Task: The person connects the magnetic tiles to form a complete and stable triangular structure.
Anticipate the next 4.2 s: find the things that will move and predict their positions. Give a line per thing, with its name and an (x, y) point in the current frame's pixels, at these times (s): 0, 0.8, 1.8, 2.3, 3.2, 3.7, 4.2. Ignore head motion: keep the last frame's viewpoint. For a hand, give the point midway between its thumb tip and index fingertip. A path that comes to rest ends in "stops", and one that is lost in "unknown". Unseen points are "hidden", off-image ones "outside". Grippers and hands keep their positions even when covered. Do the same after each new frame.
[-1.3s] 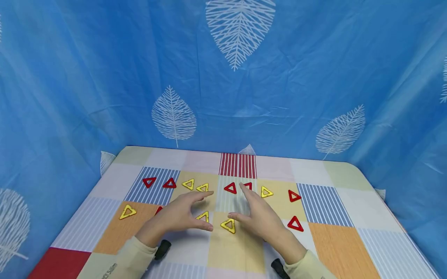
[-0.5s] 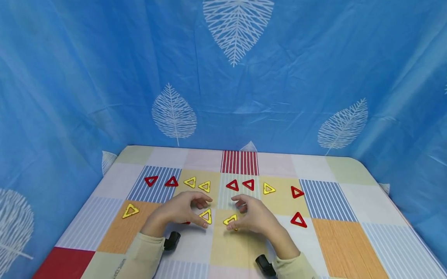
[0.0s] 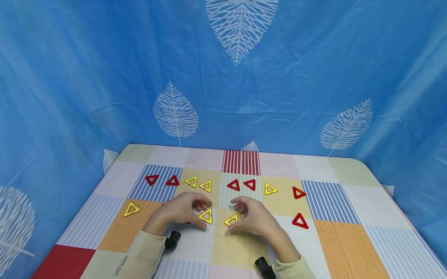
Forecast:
yellow triangular magnetic tile: (207, 217) (210, 219) (217, 218) (219, 219) stops
left hand: (211, 218) (210, 220) (217, 218) (220, 220) stops

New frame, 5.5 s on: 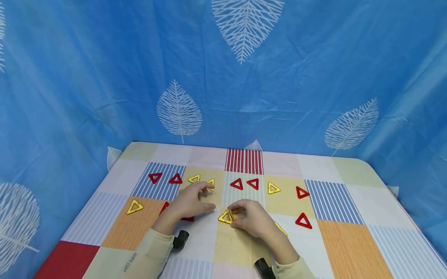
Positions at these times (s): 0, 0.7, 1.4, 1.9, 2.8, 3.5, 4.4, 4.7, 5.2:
yellow triangular magnetic tile: (210, 184) (209, 185) (210, 188) (210, 189) (218, 194) (224, 207) (227, 211) (226, 211) (223, 213)
left hand: (216, 199) (214, 187) (216, 190) (214, 192) (222, 197) (226, 211) (229, 215) stops

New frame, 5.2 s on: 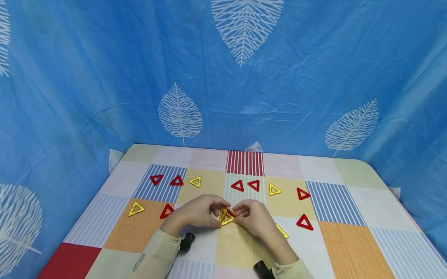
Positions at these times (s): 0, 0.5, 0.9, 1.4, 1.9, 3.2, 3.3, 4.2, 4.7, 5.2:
yellow triangular magnetic tile: hidden hidden (257, 222) (257, 222) (256, 218) (247, 213) (245, 213) (234, 215) (234, 214) (238, 213)
right hand: (234, 218) (235, 215) (243, 214) (253, 217) (252, 220) (245, 217) (242, 217) (232, 218) (230, 217) (233, 215)

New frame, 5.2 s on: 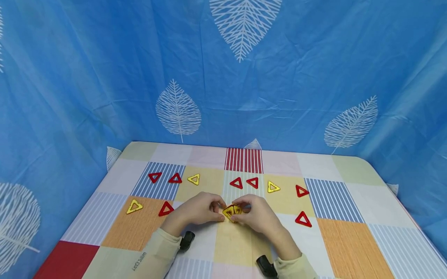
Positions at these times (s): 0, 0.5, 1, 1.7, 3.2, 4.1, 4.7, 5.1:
yellow triangular magnetic tile: (230, 213) (242, 208) (253, 203) (258, 202) stops
yellow triangular magnetic tile: (233, 212) (243, 207) (254, 202) (259, 201) stops
yellow triangular magnetic tile: (228, 212) (240, 206) (250, 202) (256, 201) stops
yellow triangular magnetic tile: (237, 210) (248, 204) (258, 200) (264, 199) stops
red triangular magnetic tile: hidden hidden (188, 215) (188, 213) (202, 205) (229, 220) stops
left hand: (226, 215) (219, 209) (209, 202) (194, 208) (204, 207) (230, 221) stops
right hand: (232, 212) (243, 207) (255, 201) (261, 201) stops

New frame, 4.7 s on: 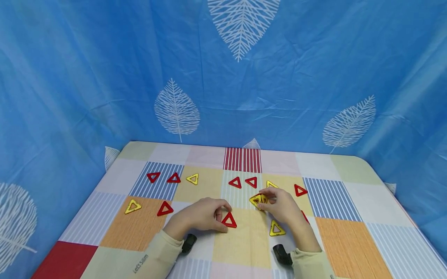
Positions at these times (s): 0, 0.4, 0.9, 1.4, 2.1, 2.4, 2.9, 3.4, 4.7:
yellow triangular magnetic tile: (277, 229) (277, 229) (277, 229) (277, 229) (275, 228) (273, 228) (266, 225) (257, 222) (235, 214)
right hand: (260, 200) (260, 201) (262, 196) (266, 220) (273, 233) (272, 233) (265, 230) (257, 225) (235, 216)

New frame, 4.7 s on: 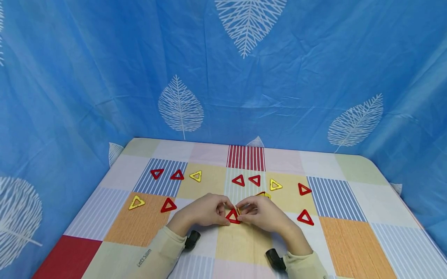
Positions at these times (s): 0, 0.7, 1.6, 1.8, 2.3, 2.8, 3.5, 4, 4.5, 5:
yellow triangular magnetic tile: (196, 176) (196, 176) (196, 176) (197, 175) (197, 177) (211, 182) (227, 201) (230, 204) (231, 210) (229, 211)
left hand: (232, 219) (233, 217) (202, 177) (202, 175) (199, 178) (214, 185) (229, 206) (231, 214) stops

